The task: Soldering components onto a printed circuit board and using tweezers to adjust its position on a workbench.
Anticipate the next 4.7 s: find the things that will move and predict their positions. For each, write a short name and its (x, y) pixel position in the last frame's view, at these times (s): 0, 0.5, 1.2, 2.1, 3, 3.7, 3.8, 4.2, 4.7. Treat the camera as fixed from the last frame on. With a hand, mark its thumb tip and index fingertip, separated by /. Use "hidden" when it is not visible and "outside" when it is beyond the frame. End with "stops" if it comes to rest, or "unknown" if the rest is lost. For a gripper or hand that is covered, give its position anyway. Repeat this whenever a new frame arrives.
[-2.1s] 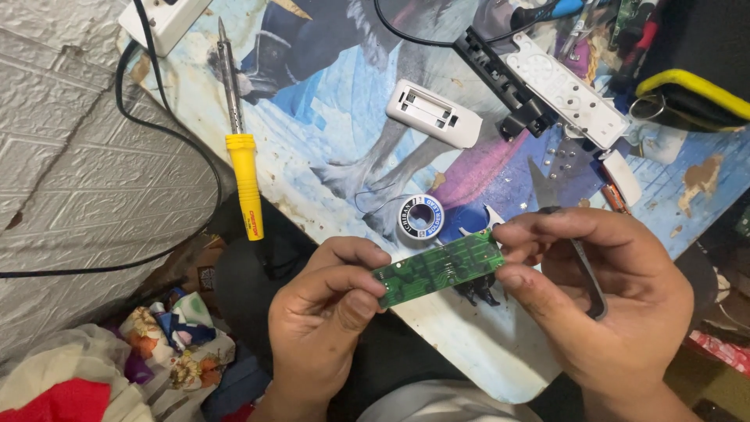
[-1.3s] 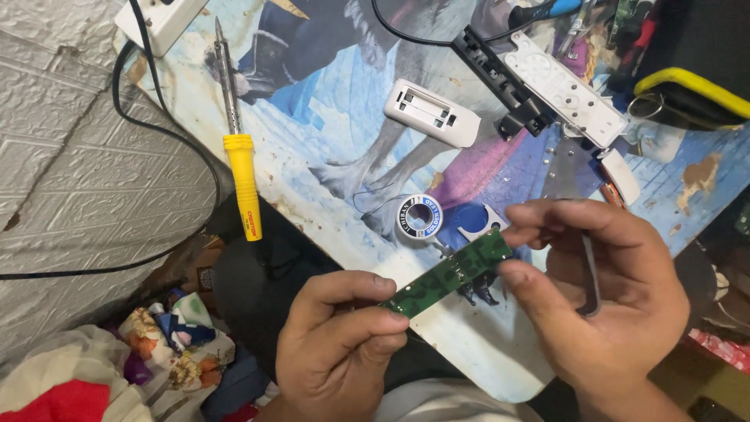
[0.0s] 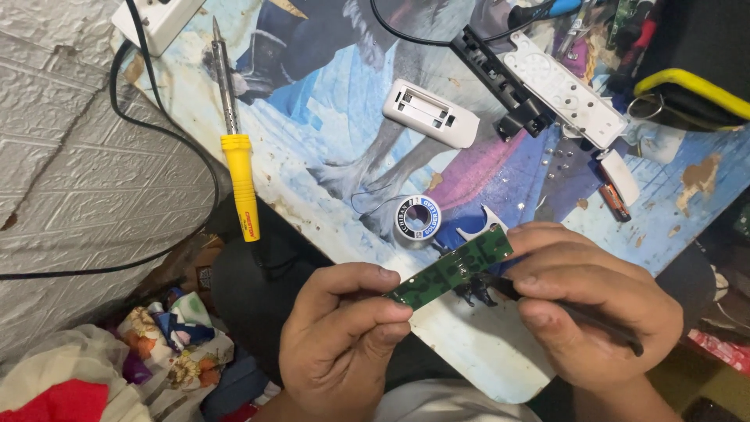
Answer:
black tweezers: (565, 307) (561, 305) (563, 305) (574, 299) (589, 278) (578, 279) (574, 279) (589, 282) (587, 282)
right hand: (527, 309)/(523, 280) (522, 308)/(520, 279) (521, 308)/(520, 280) (525, 301)/(532, 268) (523, 284)/(522, 259) (513, 286)/(517, 258) (511, 289)/(515, 258) (528, 289)/(527, 266) (524, 291)/(523, 265)

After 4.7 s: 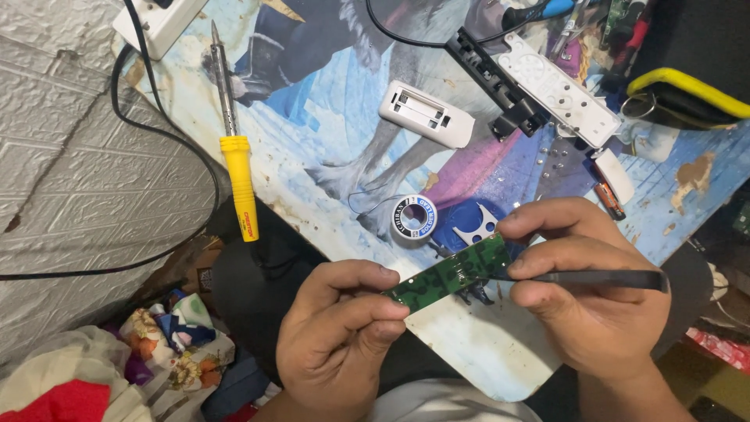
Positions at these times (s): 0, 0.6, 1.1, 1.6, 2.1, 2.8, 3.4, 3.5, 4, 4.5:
green circuit board: (450, 273) (445, 272) (441, 279) (441, 281) (443, 282) (425, 241) (412, 213) stops
black tweezers: (579, 278) (569, 277) (561, 285) (563, 287) (563, 289) (631, 255) (521, 204) (517, 205) stops
left hand: (397, 317)/(399, 298) (392, 314)/(394, 297) (385, 312)/(389, 300) (385, 313)/(390, 300) (385, 314)/(391, 299) (377, 271)/(384, 261) (371, 238)/(374, 229) (369, 240)/(373, 231) (373, 266)/(378, 259) (393, 291)/(394, 281)
right hand: (518, 287)/(517, 262) (506, 292)/(507, 264) (501, 302)/(497, 272) (504, 301)/(500, 274) (503, 304)/(500, 277) (558, 254)/(575, 230) (516, 232)/(527, 199) (514, 230)/(526, 200) (494, 244)/(502, 226) (414, 291)/(410, 285)

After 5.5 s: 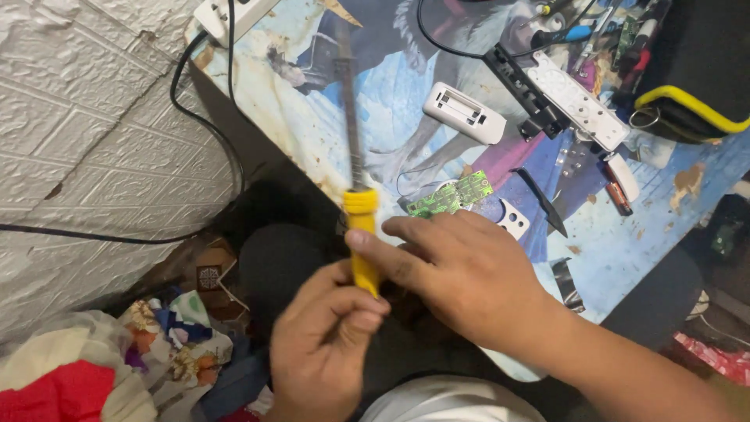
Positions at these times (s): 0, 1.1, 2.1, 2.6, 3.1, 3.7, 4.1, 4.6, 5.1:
yellow-handled soldering iron: (359, 197) (548, 252) (542, 249) (542, 249) (539, 247) stops
left hand: (364, 304)/(378, 304) (418, 160)/(412, 125) stops
right hand: (397, 268)/(365, 235) (582, 294)/(565, 267) (582, 290)/(567, 265) (583, 291)/(568, 264) (580, 290)/(562, 264) (579, 288)/(562, 262) stops

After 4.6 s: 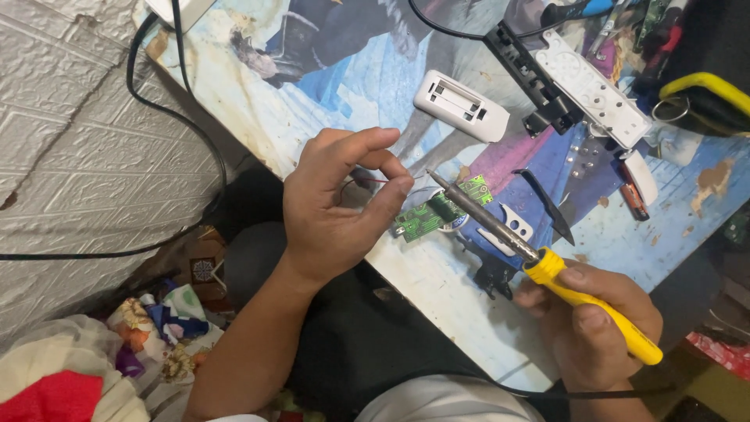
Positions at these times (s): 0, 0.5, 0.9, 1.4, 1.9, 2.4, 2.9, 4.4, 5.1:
yellow-handled soldering iron: (541, 264) (538, 265) (551, 262) (518, 298) (513, 301) (509, 299) (675, 318) (605, 275) (594, 313)
thin red wire: (373, 181) (372, 181) (346, 182) (307, 230) (299, 238) (299, 238) hidden hidden hidden
left hand: (405, 175)/(394, 137) (405, 176)/(391, 136) (381, 176)/(362, 131) (349, 215)/(315, 167) (341, 222)/(309, 176) (341, 222)/(306, 176) (308, 237)/(283, 200) (467, 348)/(464, 333) (432, 237)/(428, 240)
right hand: (584, 309)/(564, 275) (582, 308)/(562, 274) (595, 311)/(576, 274) (565, 358)/(542, 309) (557, 358)/(535, 311) (552, 354)/(533, 308) (626, 403)/(581, 307) (577, 339)/(615, 334) (621, 360)/(621, 327)

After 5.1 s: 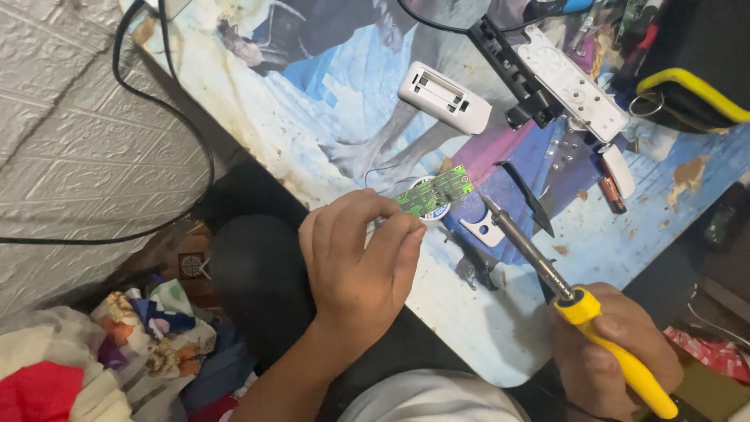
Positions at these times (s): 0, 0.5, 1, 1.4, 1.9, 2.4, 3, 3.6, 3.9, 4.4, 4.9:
yellow-handled soldering iron: (574, 302) (570, 307) (569, 306) (570, 307) (568, 307) (554, 310) stops
left hand: (415, 222)/(412, 226) (425, 205)/(423, 210) stops
right hand: (599, 347)/(600, 315) (598, 337)/(586, 314) (590, 336)/(585, 311) (599, 346)/(589, 311) (581, 342)/(583, 312) (578, 346)/(569, 314) (583, 354)/(573, 309) (579, 349)/(571, 311) (582, 352)/(572, 310) (585, 343)/(571, 304) (586, 346)/(573, 307)

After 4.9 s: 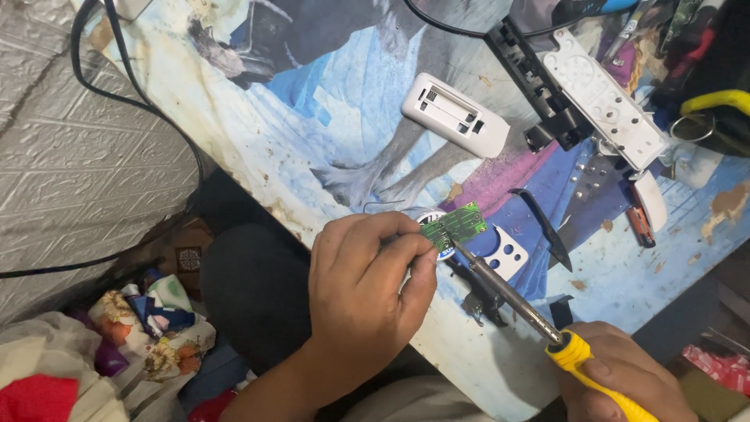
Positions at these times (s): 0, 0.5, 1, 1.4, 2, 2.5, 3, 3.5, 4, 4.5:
left hand: (427, 245)/(426, 251) (427, 245)/(426, 251) (426, 245)/(427, 251) (426, 244)/(428, 250) (427, 246)/(427, 250) (426, 247)/(426, 251) (428, 248)/(425, 250) (427, 252)/(425, 248) (428, 258)/(426, 250) (431, 262)/(426, 253)
right hand: (598, 395)/(586, 350) (598, 386)/(586, 350) (597, 389)/(585, 351) (603, 395)/(590, 349) (597, 390)/(585, 353) (595, 385)/(582, 350) (583, 383)/(574, 348) (595, 394)/(586, 355) stops

